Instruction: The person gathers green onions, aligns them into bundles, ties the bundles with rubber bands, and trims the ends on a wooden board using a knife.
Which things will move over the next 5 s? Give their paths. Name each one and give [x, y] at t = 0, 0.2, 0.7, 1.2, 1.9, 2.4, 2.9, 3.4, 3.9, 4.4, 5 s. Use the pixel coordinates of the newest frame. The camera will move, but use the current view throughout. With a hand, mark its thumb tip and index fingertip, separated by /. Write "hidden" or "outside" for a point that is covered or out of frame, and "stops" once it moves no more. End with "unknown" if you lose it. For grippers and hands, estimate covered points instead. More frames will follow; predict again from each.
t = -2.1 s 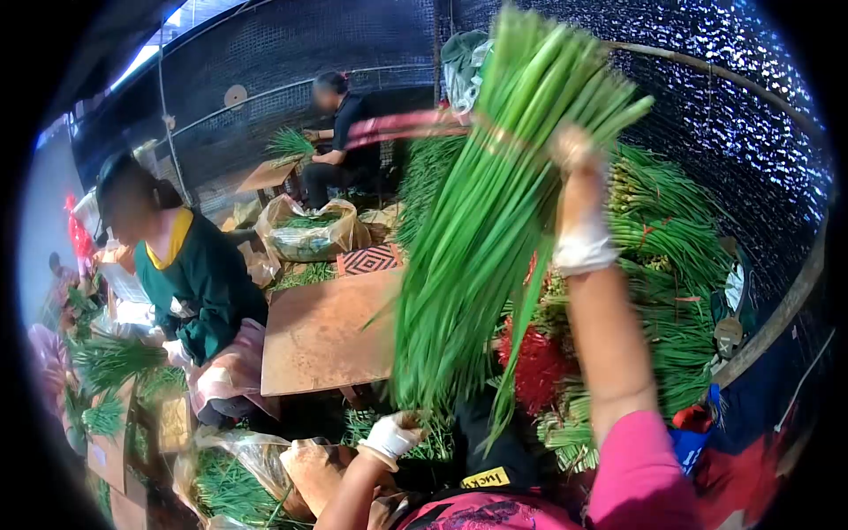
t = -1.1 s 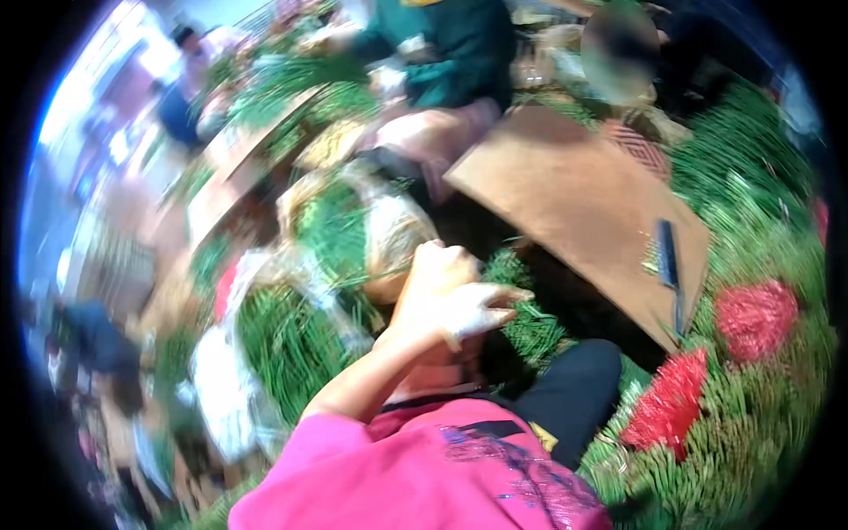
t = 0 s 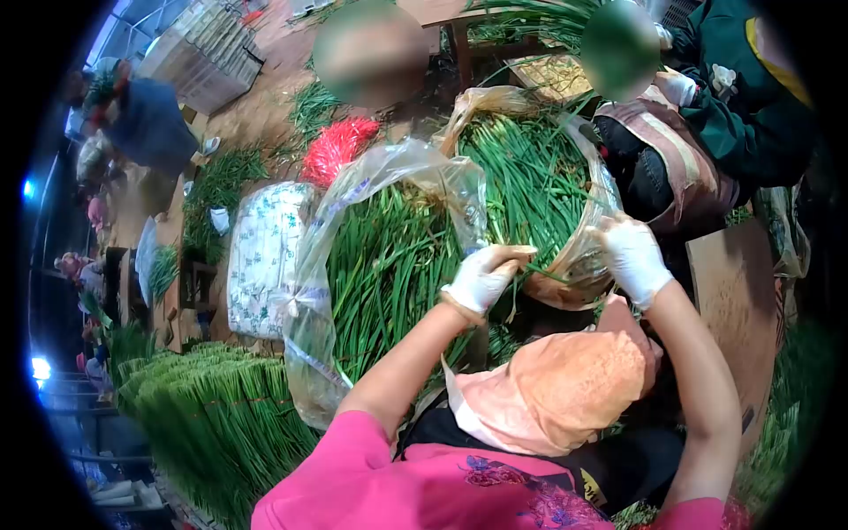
yellowish plastic bag of green onions: [530, 192] [528, 192] [539, 208] [533, 190] stops
loose bunch of green onions: hidden hidden hidden hidden [538, 204] [536, 195] [506, 269] [516, 263] [519, 254] [501, 286] [545, 262]
left hand: [513, 265]/[527, 253] [557, 261]/[563, 240] [548, 333]/[541, 330] [516, 174]/[501, 154] [496, 135]/[485, 144] [491, 133]/[487, 131] [457, 230]/[450, 234] [460, 230]/[450, 232] [456, 225]/[452, 224] [443, 253]/[464, 245] [558, 265]/[562, 230]
right hand: [607, 245]/[598, 236] [582, 236]/[571, 225] [618, 285]/[620, 279] [565, 179]/[559, 173] [516, 122]/[535, 124] [505, 121]/[511, 127] [470, 213]/[470, 191] [488, 146]/[494, 144] [458, 186]/[471, 185] [467, 277]/[458, 226] [563, 268]/[574, 212]

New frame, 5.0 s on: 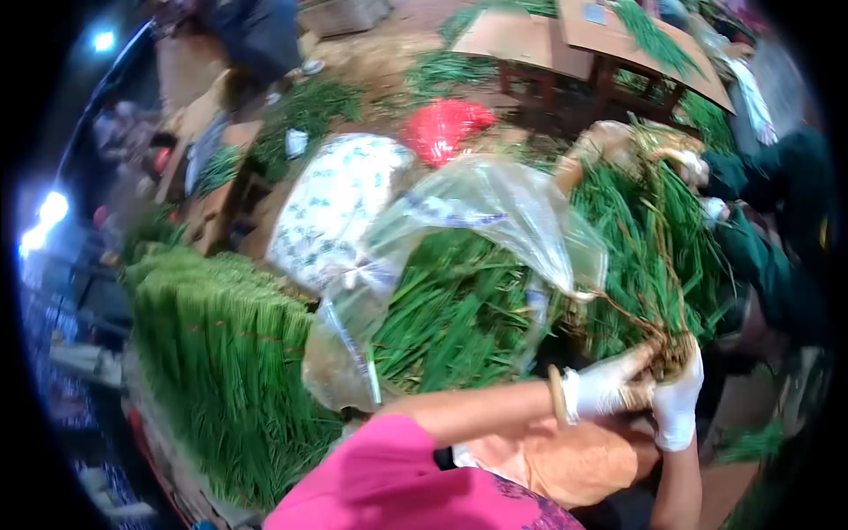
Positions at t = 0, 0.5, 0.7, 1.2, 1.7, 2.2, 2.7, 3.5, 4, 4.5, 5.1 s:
loose bunch of green onions: [623, 351] [667, 388] [702, 393] [733, 511] hidden hidden outside outside outside outside [680, 529]
left hand: [655, 383]/[662, 342] [710, 320]/[721, 303] [664, 330]/[663, 320] [642, 333]/[649, 319] [626, 330]/[643, 315] [723, 520]/[739, 496] [690, 518]/[708, 487] [705, 506]/[727, 480] [736, 476]/[731, 469] [693, 516]/[713, 496] [712, 521]/[723, 495]
right hand: [644, 374]/[677, 329] [702, 396]/[724, 381] [746, 426]/[763, 417] unknown

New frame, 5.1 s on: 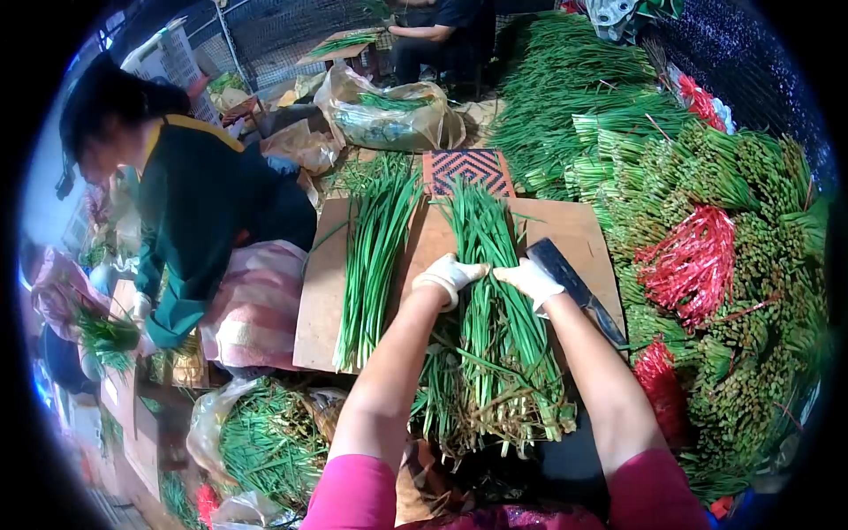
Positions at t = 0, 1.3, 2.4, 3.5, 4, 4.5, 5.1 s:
loose bunch of green onions: [501, 311] [553, 264] [564, 270] outside outside outside outside
left hand: [481, 267]/[453, 258] [590, 229]/[578, 181] [580, 299]/[569, 248] outside/[199, 521] outside outside outside
right hand: [501, 270]/[514, 269] [605, 212]/[578, 187] [574, 237]/[564, 195] [462, 478]/[458, 468] [498, 448]/[501, 440] [494, 456]/[496, 455] [451, 507]/[451, 505]

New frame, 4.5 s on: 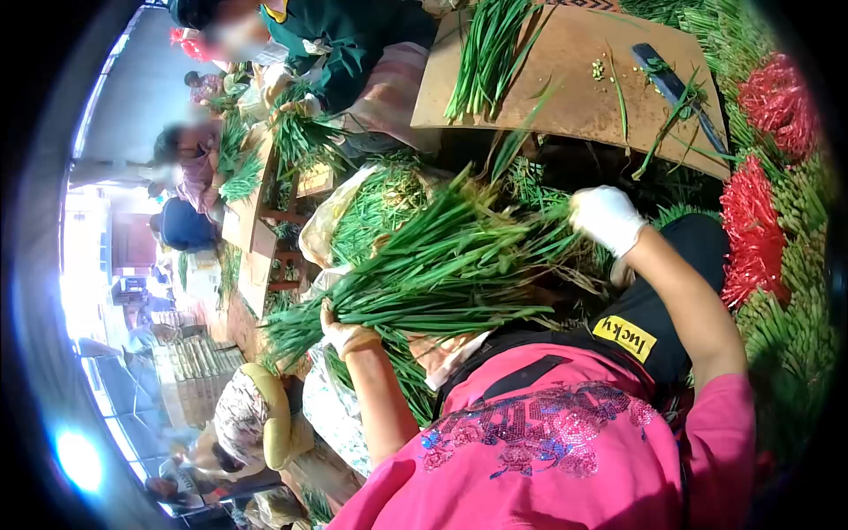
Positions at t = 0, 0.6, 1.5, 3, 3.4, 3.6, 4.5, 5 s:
loose bunch of green onions: [417, 272] [405, 276] [375, 284] [403, 318] [409, 305] [409, 300] stops
left hand: [319, 299]/[331, 280] [316, 301]/[326, 281] [316, 292]/[324, 276] [308, 330]/[310, 310] [326, 322]/[332, 309] [329, 324]/[336, 309] [310, 316]/[324, 297] [308, 316]/[318, 297]
right hand: [582, 213]/[584, 214] [527, 264]/[529, 263] [455, 275]/[441, 261] [452, 273]/[466, 270] [583, 221]/[580, 225] [564, 185]/[560, 197] [474, 206]/[476, 214] [475, 230]/[475, 228]

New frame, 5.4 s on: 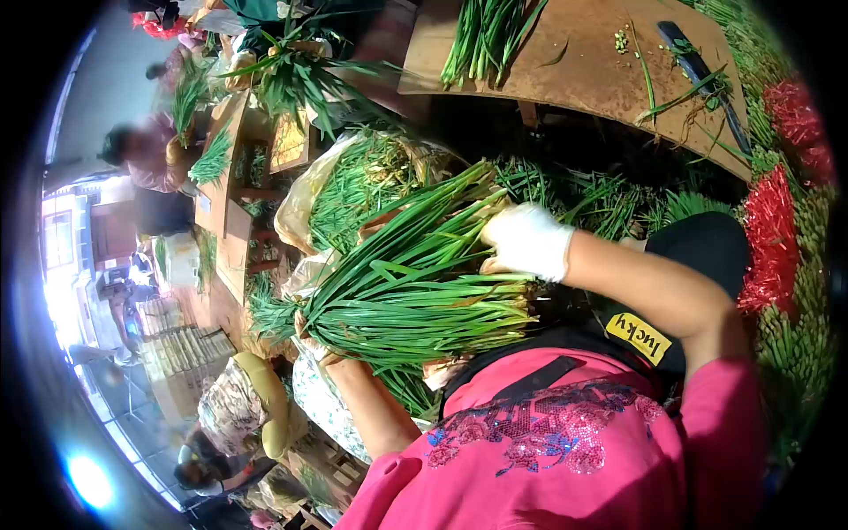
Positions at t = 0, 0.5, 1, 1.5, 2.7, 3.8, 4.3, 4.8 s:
loose bunch of green onions: [401, 289] [404, 287] [404, 284] [406, 287] [403, 280] [414, 280] [373, 295] [394, 277]
handful of stripped onion leaves: hidden hidden hidden hidden [582, 178] [644, 234] [575, 271] [611, 217]
left hand: [303, 315]/[313, 292] [303, 315]/[315, 292] [308, 315]/[321, 293] [304, 311]/[315, 290] [318, 324]/[323, 307] [310, 333]/[318, 308] [270, 316]/[277, 298] [287, 319]/[290, 294]
right hand: [498, 258]/[509, 242] [514, 180]/[515, 167] [575, 152]/[573, 144] [499, 184]/[498, 186] [563, 172]/[558, 181] [632, 247]/[629, 240] [569, 258]/[560, 263] [625, 199]/[622, 202]

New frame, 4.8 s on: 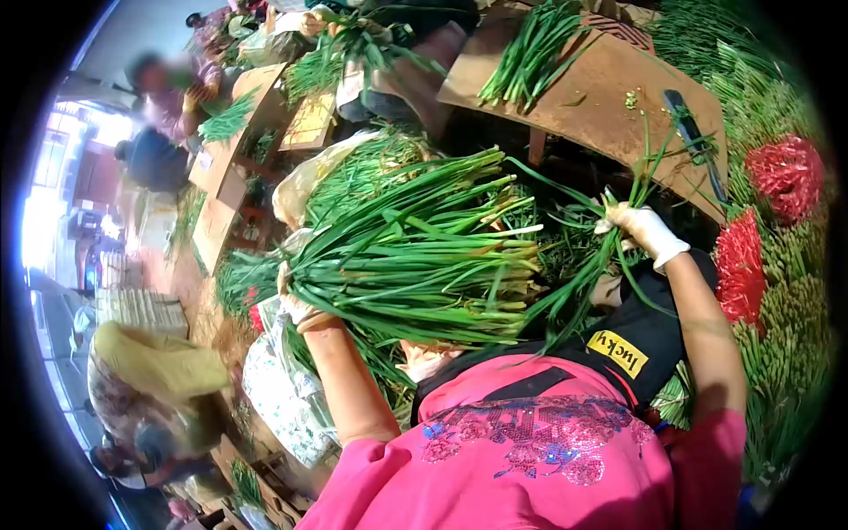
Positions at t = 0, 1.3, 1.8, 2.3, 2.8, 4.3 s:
loose bunch of green onions: [398, 254] [352, 239] [400, 257] [400, 256] [409, 258] [420, 249]
left hand: [279, 271]/[292, 245] [286, 244]/[292, 235] [294, 267]/[299, 257] [297, 274]/[307, 252] [301, 276]/[309, 253] [315, 270]/[325, 249]
right hand: [618, 217]/[614, 222] [378, 282]/[362, 264] [640, 155]/[629, 163] [502, 274]/[509, 259] [626, 199]/[618, 204] [593, 201]/[592, 203]

